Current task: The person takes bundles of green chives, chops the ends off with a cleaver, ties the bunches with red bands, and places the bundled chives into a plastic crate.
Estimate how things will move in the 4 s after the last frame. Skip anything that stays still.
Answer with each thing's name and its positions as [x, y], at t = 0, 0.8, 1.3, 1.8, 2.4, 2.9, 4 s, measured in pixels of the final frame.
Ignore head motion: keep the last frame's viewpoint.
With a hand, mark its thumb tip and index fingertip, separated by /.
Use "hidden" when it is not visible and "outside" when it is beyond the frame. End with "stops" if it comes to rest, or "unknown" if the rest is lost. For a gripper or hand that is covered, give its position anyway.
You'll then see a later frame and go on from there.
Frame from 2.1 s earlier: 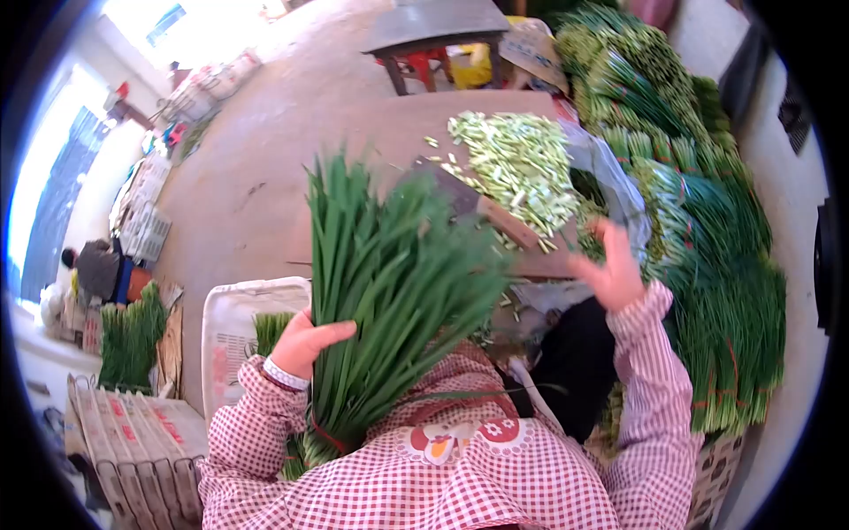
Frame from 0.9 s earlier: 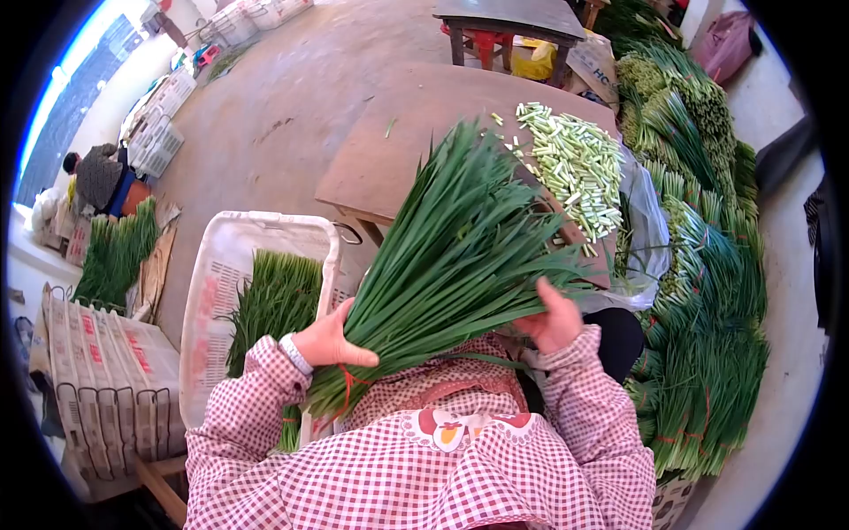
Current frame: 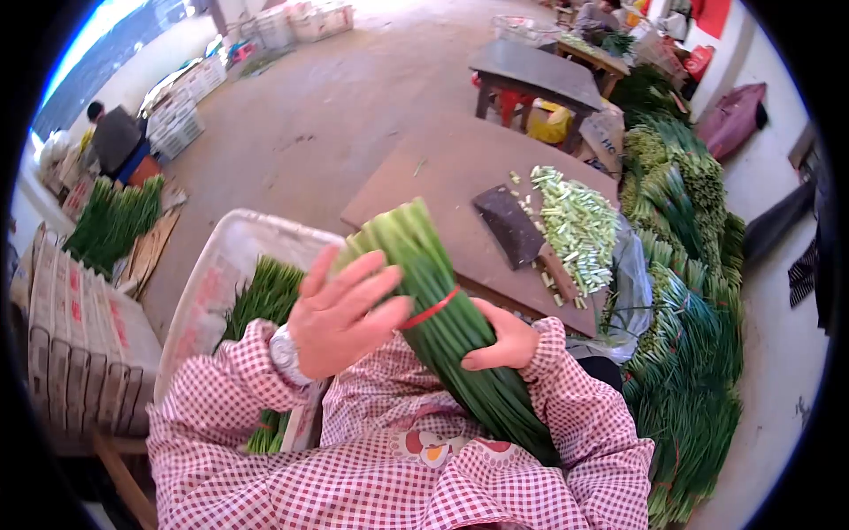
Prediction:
chive bundle with red band: [458, 338] [588, 234] [555, 260] [557, 254] [743, 373] outside outside
left hand: [386, 331]/[392, 307] [552, 259]/[570, 204] [517, 263]/[551, 210] [534, 255]/[562, 219] [621, 321]/[605, 290] [631, 481]/[641, 453] [530, 346]/[525, 347]
right hand: [462, 367]/[446, 306] [536, 299]/[610, 173] [567, 320]/[617, 206] [549, 334]/[606, 225] [722, 431]/[773, 372] outside outside

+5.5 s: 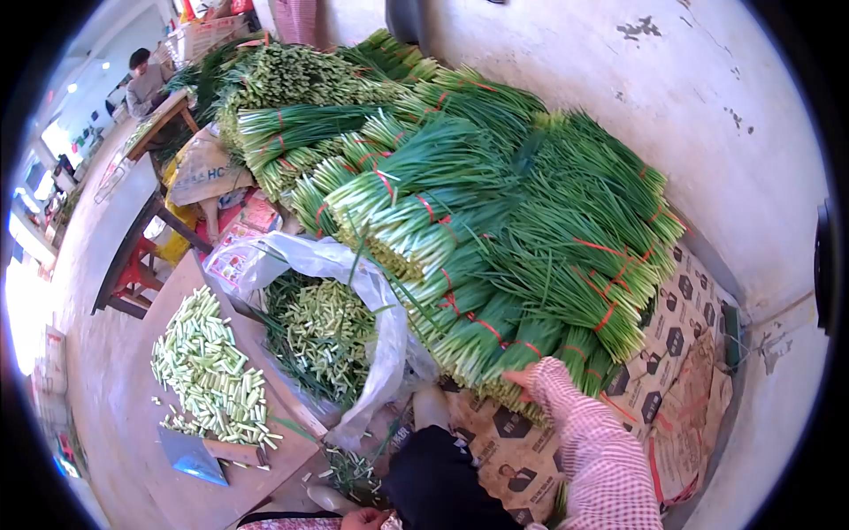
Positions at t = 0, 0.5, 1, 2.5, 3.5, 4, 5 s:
chive bundle with red band: [418, 166] [418, 166] hidden [194, 524] outside stops

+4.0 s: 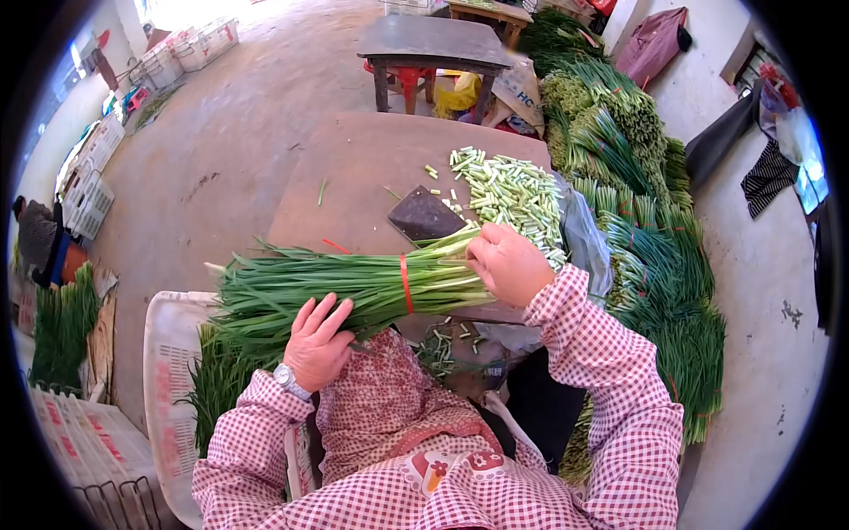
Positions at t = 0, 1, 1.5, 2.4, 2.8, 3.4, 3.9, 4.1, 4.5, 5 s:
single loose chive stalk: hidden hidden hidden [677, 197] [470, 208] [472, 231] [706, 264] [664, 273] hidden hidden
left hand: [345, 348]/[348, 338] [415, 311]/[398, 250] [421, 327]/[405, 271] stops
right hand: [472, 263]/[476, 255] [459, 259]/[460, 253] [455, 290]/[465, 287] [649, 233]/[642, 235] [433, 274]/[434, 268] [494, 253]/[493, 259] [712, 292]/[704, 302] [653, 280]/[650, 288] [594, 271]/[599, 260] [456, 275]/[440, 275]

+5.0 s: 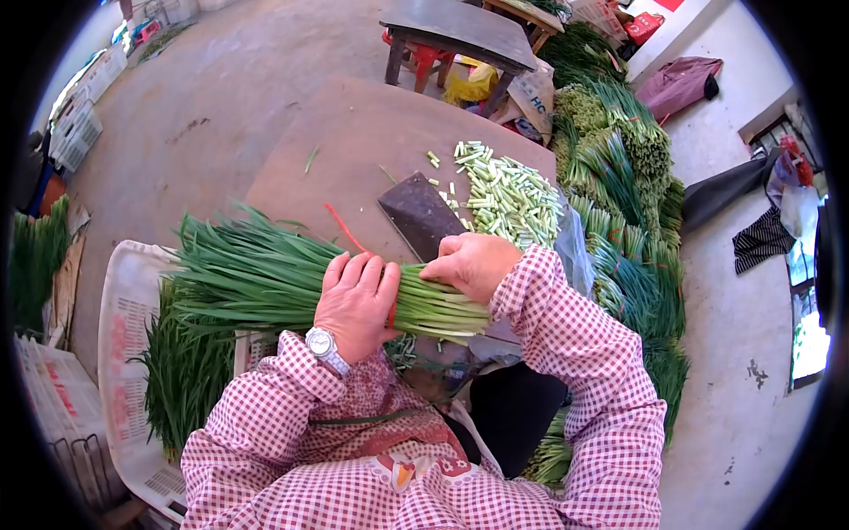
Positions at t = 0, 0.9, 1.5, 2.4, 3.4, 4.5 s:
chive bundle with red band: [325, 288] [337, 273] [342, 266] [356, 257] [354, 250] [352, 249]
left hand: [393, 329]/[396, 266] [396, 312]/[388, 250] [396, 308]/[410, 236] [402, 308]/[417, 231] [408, 299]/[422, 221] [405, 289]/[419, 222]
right hand: [446, 281]/[428, 277] [463, 289]/[466, 277] [515, 253]/[511, 240] [471, 272]/[472, 268] [474, 269]/[477, 264] [467, 269]/[468, 263]

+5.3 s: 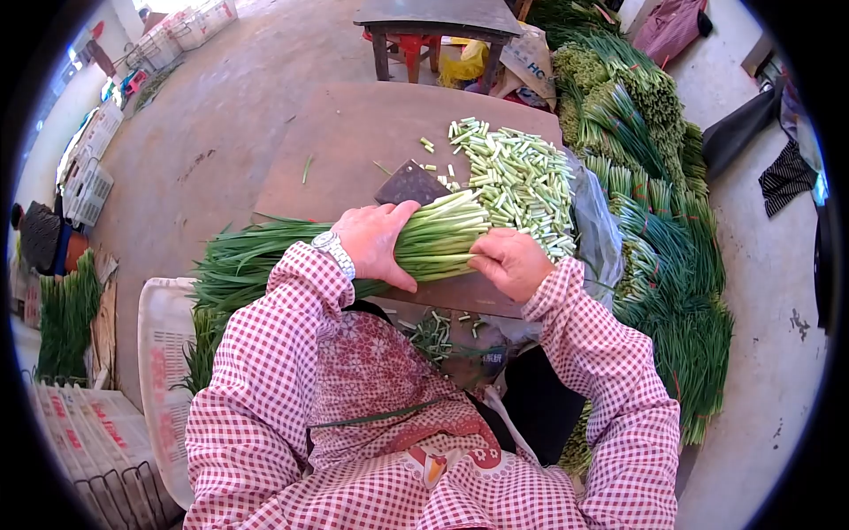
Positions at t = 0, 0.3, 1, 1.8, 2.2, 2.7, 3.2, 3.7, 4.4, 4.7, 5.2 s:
chive bundle with red band: [342, 252] [348, 252] [343, 252] [354, 249] [352, 250] [330, 228] [338, 241] [342, 231] [328, 242] [328, 248] [335, 256]
cleaver with wooden handle: [414, 187] [414, 187] [414, 187] [414, 187] [414, 187] [468, 235] [473, 233] [450, 236] [467, 237] [474, 208] [537, 191]
left hand: [409, 283]/[414, 211] [409, 285]/[413, 210] [409, 286]/[413, 212] [407, 294]/[414, 204] [404, 285]/[417, 204] [361, 252]/[368, 172] [381, 267]/[375, 183] [379, 219]/[375, 182] [386, 265]/[377, 187] [375, 274]/[367, 191] [417, 282]/[395, 197]
right hand: [474, 263]/[479, 256] [488, 260]/[493, 254] [467, 245]/[467, 235] [468, 243]/[468, 229] [478, 241]/[477, 232] [528, 281]/[533, 273] [496, 255]/[503, 238] [443, 211]/[445, 197] [499, 279]/[511, 253] [522, 278]/[520, 254] [525, 310]/[542, 268]

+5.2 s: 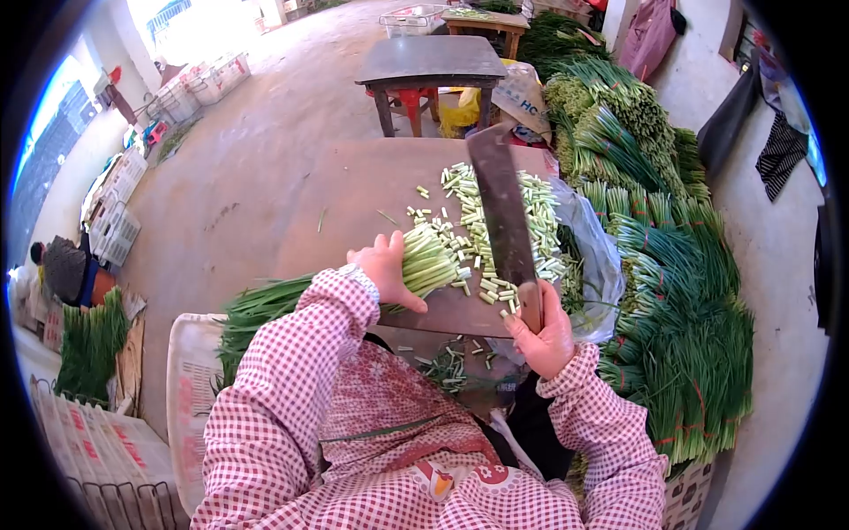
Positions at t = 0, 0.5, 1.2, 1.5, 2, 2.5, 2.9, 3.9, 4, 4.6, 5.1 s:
chive bundle with red band: [345, 289] [342, 290] [329, 296] [333, 292] [334, 288] [328, 283] [345, 282] [345, 284] [342, 284] stops
cleaver with wooden handle: [507, 219] [485, 242] [459, 267] [459, 260] [436, 245] [428, 245] [424, 232] [566, 218] [529, 196] [500, 182] [521, 191]
pile of chopped chive ends: [517, 228] [517, 228] [517, 228] [517, 228] [517, 228] [517, 228] [517, 228] [505, 184] [493, 180] [533, 178] [449, 209]
left hand: [415, 308]/[393, 238] [414, 297]/[397, 258] [414, 293]/[403, 261] [416, 290]/[407, 259] [413, 288]/[408, 260] [415, 291]/[402, 252] [415, 293]/[406, 251] [414, 294]/[403, 249] [414, 294]/[403, 249] [415, 297]/[404, 252] [403, 297]/[394, 249]
right hand: [506, 323]/[520, 285] [503, 292]/[510, 265] [491, 313]/[495, 284] [489, 304]/[493, 267] [460, 290]/[463, 260] [456, 285]/[455, 260] [448, 281]/[450, 259] [577, 257]/[583, 236] [547, 240]/[553, 219] [501, 200]/[510, 192] [518, 217]/[529, 206]

